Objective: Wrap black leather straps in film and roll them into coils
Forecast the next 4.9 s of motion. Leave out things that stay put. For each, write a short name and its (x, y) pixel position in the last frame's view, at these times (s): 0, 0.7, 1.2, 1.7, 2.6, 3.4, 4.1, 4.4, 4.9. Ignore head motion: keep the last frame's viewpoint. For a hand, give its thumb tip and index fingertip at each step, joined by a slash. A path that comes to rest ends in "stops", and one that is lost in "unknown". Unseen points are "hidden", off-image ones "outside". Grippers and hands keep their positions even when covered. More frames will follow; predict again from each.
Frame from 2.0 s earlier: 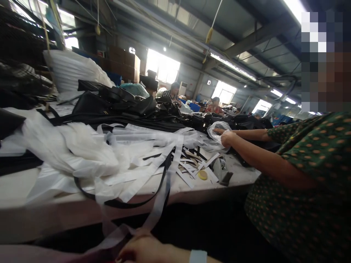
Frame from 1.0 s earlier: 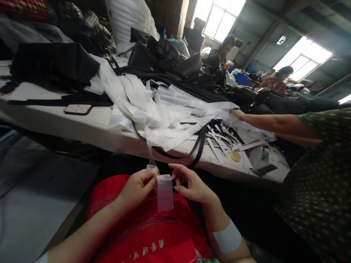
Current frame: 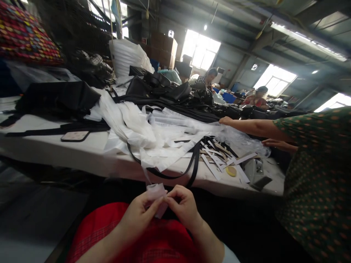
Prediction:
black leather strap: (174, 177) (174, 177) (174, 177) (174, 177) (177, 174) (186, 170) (188, 174) (190, 180) (190, 180)
black leather strap: (193, 175) (193, 175) (193, 175) (193, 175) (178, 185) (199, 180) (193, 177) (194, 179) (195, 183)
translucent film sleeves: (158, 196) (159, 202) (161, 202) (163, 205) (151, 205) (145, 185) (166, 198) (178, 209) (174, 208)
left hand: (164, 200)/(168, 198) (168, 208)/(167, 218) (170, 207)/(167, 221) (166, 212)/(168, 224) (155, 211)/(160, 216) (144, 190)/(143, 197) (162, 208)/(165, 216) (175, 217)/(181, 220) (174, 215)/(177, 225)
right hand: (164, 200)/(166, 203) (166, 204)/(168, 205) (165, 205)/(168, 204) (168, 206)/(171, 204) (185, 174)/(181, 172) (222, 159)/(219, 164) (212, 156)/(207, 158) (180, 186)/(173, 188) (183, 181)/(175, 186)

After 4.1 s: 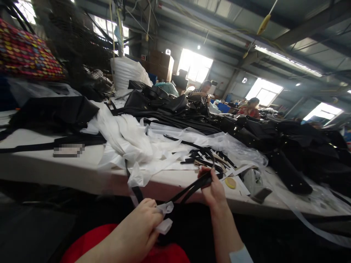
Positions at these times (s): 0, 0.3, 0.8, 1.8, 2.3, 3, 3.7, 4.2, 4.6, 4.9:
black leather strap: (186, 190) (189, 196) (190, 194) (183, 206) (181, 206) (186, 190) (182, 201) (179, 208) (183, 199) (190, 203)
black leather strap: (192, 192) (193, 194) (195, 198) (185, 206) (184, 205) (189, 192) (178, 197) (180, 192) (177, 196) (187, 194)
translucent film sleeves: (165, 217) (178, 230) (173, 228) (152, 228) (153, 229) (151, 240) (144, 255) (144, 246) (146, 244) (147, 231)
left hand: (160, 229)/(163, 238) (174, 239)/(181, 243) (173, 237)/(176, 250) (150, 242)/outside (157, 238)/(147, 258) (161, 228)/(163, 245) (159, 223)/(157, 240) (159, 217)/(159, 231) (160, 216)/(160, 232) (159, 227)/(154, 234)
right hand: (210, 168)/(206, 170) (179, 202)/(171, 205) (182, 197)/(174, 203) (207, 183)/(200, 186) (202, 182)/(196, 185) (173, 198)/(172, 195) (200, 168)/(191, 178) (179, 197)/(175, 201) (197, 181)/(191, 186) (225, 175)/(212, 178)

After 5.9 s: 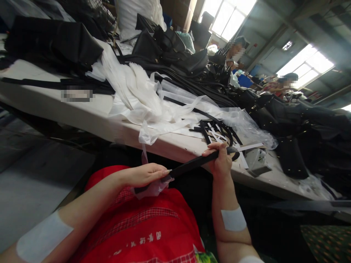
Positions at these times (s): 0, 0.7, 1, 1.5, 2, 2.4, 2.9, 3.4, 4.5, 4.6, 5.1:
black leather strap: (192, 165) (196, 158) (194, 163) (199, 157) (189, 159) (190, 157) (183, 158) (183, 155) (190, 158) (188, 159) (188, 156)
black leather strap: (193, 163) (199, 152) (197, 153) (203, 152) (191, 157) (192, 155) (185, 156) (184, 154) (192, 157) (189, 158) (190, 154)
translucent film sleeves: (156, 187) (167, 171) (165, 167) (172, 170) (175, 166) (170, 164) (170, 165) (173, 163) (170, 167) (171, 166) (170, 171)
left hand: (172, 172)/(169, 186) (170, 163)/(168, 171) (170, 166)/(167, 161) (176, 160)/(175, 173) (177, 158)/(175, 171) (170, 160)/(168, 170) (169, 160)/(168, 170) (172, 156)/(172, 168) (170, 162)/(167, 174) (172, 161)/(169, 173) (173, 159)/(169, 172)
right hand: (224, 142)/(208, 147) (183, 154)/(183, 171) (181, 157)/(171, 165) (190, 151)/(182, 162) (207, 139)/(200, 138) (214, 135)/(210, 137) (199, 136)/(193, 139) (194, 135)/(183, 137) (219, 131)/(213, 133) (214, 131)/(208, 134) (208, 128)/(203, 131)

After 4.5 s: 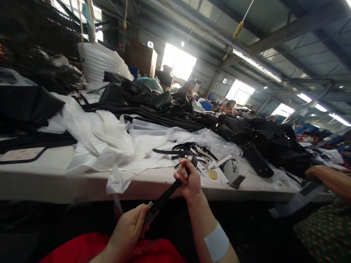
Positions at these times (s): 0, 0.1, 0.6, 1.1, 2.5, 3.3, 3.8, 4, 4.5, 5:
black leather strap: (167, 194) (165, 197) (165, 192) (167, 191) (172, 192) (174, 167) (178, 157) (171, 159) (171, 161) (197, 170)
black leather strap: (169, 192) (167, 194) (167, 190) (168, 189) (173, 190) (175, 164) (179, 154) (166, 161) (162, 168) (189, 169)
translucent film sleeves: (149, 213) (149, 212) (148, 219) (152, 218) (159, 215) (165, 182) (166, 190) (156, 190) (155, 189) (192, 175)
left hand: (148, 206)/(147, 224) (149, 205)/(149, 221) (150, 202)/(148, 220) (158, 199)/(161, 214) (163, 200)/(167, 214) (161, 175)/(162, 190) (173, 150)/(174, 165) (180, 119)/(183, 137) (202, 94)/(199, 122) (248, 55)/(235, 94)
right hand: (187, 159)/(183, 162) (183, 160)/(178, 165) (178, 159)/(173, 163) (179, 156)/(172, 161) (182, 154)/(175, 159) (192, 117)/(186, 121) (193, 87)/(177, 106) (193, 74)/(165, 101) (239, 18)/(189, 74) outside/(241, 27)

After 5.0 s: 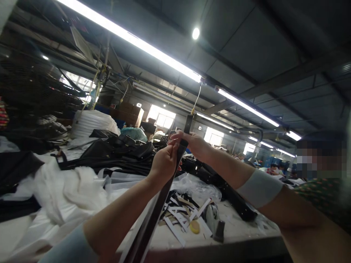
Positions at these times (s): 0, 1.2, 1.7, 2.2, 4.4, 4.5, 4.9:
black leather strap: (159, 205) (155, 234) (139, 213) (132, 203) outside outside outside
black leather strap: (155, 205) (159, 223) (142, 212) (130, 203) (119, 210) stops
translucent film sleeves: (156, 208) (155, 234) (139, 213) (132, 203) outside outside outside
left hand: (178, 145)/(179, 158) (162, 169)/(176, 190) unknown
right hand: (178, 129)/(174, 137) (140, 245)/outside unknown

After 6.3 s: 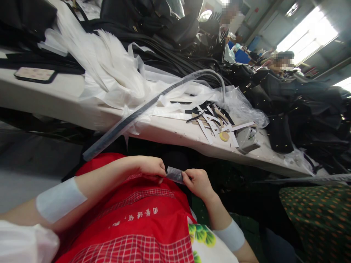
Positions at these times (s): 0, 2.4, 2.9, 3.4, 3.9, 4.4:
black leather strap: (174, 175) hidden (188, 137) (185, 157) (174, 144) (173, 135)
translucent film sleeves: (175, 175) hidden (188, 137) (185, 157) (174, 144) (173, 140)

